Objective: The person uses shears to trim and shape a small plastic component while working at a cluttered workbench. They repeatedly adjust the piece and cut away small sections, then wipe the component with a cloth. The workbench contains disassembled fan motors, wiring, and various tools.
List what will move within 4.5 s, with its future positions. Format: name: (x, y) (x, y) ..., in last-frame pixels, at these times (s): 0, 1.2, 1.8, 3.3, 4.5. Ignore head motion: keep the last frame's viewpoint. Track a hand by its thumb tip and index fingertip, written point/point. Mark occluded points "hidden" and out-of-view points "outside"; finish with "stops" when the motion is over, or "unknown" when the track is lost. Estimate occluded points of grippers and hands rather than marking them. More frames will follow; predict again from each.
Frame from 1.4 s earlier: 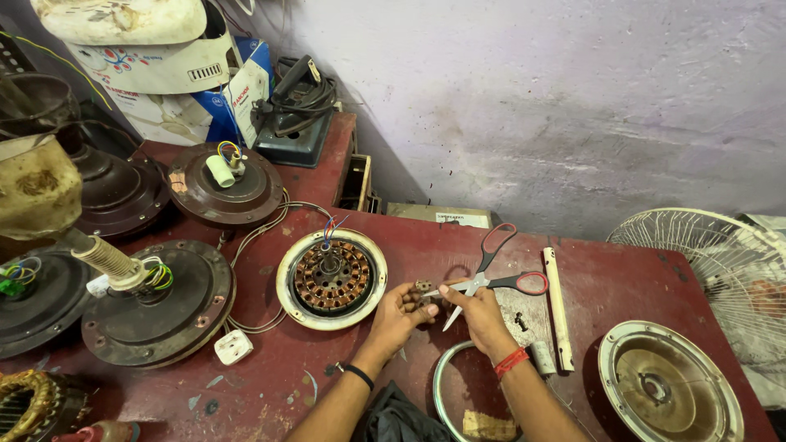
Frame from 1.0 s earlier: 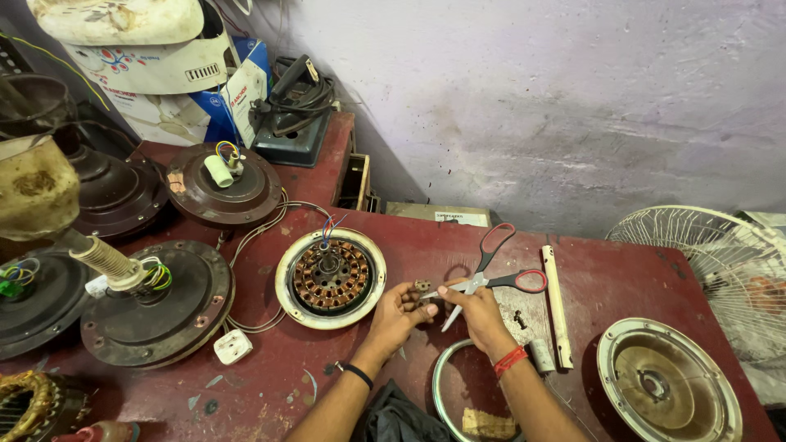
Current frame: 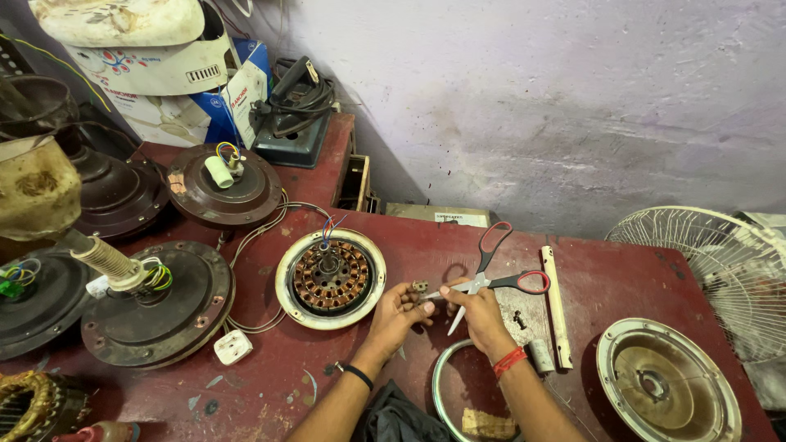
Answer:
left hand: (431, 305)/(426, 291) (433, 313)/(424, 290) (436, 315)/(425, 291) (438, 316)/(427, 292) (418, 296)/(425, 289)

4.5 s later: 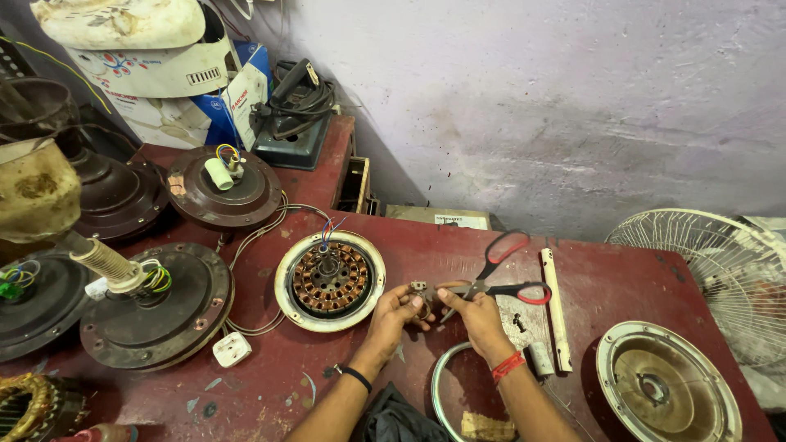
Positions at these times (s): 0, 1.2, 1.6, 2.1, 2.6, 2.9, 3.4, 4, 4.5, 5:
red and black handled scissors: (478, 286) (475, 290) (473, 298) (472, 301) (476, 295) (482, 287) (481, 284) (481, 281) (481, 283) (478, 291)
left hand: (419, 298)/(427, 291) (410, 282)/(424, 293) (412, 282)/(421, 299) (412, 282)/(423, 294) (412, 282)/(422, 295) (419, 290)/(425, 289) (426, 302)/(426, 285) (432, 309)/(422, 284) stops

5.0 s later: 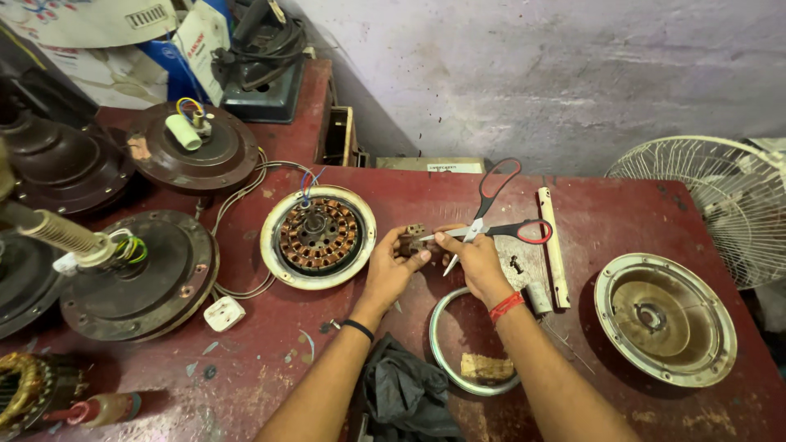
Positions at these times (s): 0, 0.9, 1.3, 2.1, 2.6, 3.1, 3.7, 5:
red and black handled scissors: (476, 227) (489, 223) (489, 224) (492, 229) (486, 223) (483, 214) stops
small beige plastic connector piece: (415, 236) (430, 233) (427, 230) (426, 230) (422, 222) (419, 211) stops
left hand: (428, 253)/(419, 229) (443, 249)/(436, 228) (438, 239)/(437, 226) (432, 243)/(422, 225) (420, 234)/(428, 222) (418, 222)/(430, 213) (419, 224)/(427, 210) (424, 231)/(421, 206)
right hand: (440, 237)/(437, 233) (452, 235)/(448, 232) (452, 232)/(447, 232) (453, 230)/(447, 228) (453, 225)/(444, 220) (448, 217)/(439, 216) (449, 217)/(440, 219) (454, 214)/(446, 210)

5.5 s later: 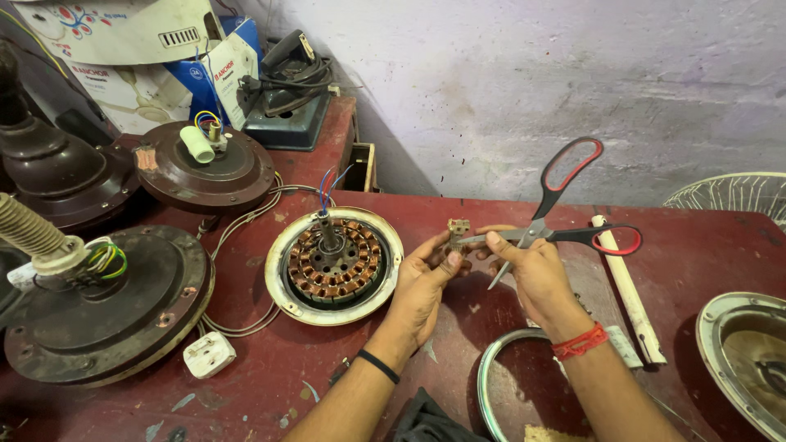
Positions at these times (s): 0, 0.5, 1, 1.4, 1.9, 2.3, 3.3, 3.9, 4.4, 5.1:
red and black handled scissors: (537, 230) (566, 226) (545, 227) (545, 228) (537, 231) (532, 233) (535, 232) stops
left hand: (458, 257)/(455, 232) (464, 262)/(452, 235) (451, 254)/(447, 234) (464, 267)/(438, 224) stops
right hand: (492, 236)/(481, 233) (519, 226)/(509, 225) (494, 234)/(490, 228) (496, 232)/(490, 231) (490, 238)/(484, 231) (484, 244)/(479, 234) (485, 244)/(481, 237) stops

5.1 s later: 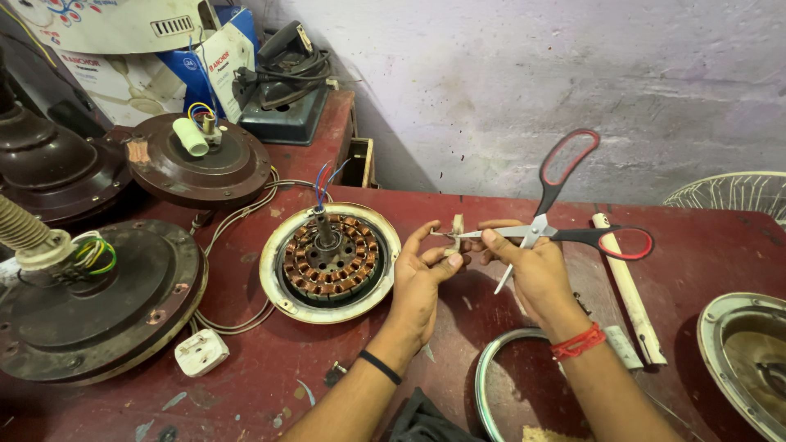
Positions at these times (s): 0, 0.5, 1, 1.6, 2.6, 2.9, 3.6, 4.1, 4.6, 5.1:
left hand: (457, 260)/(440, 223) (458, 256)/(441, 221) (459, 257)/(441, 223) (458, 257)/(442, 223) (458, 258)/(441, 224) (457, 260)/(440, 223) (442, 243)/(439, 235) (451, 252)/(454, 227) (455, 254)/(453, 227) (463, 263)/(450, 227)

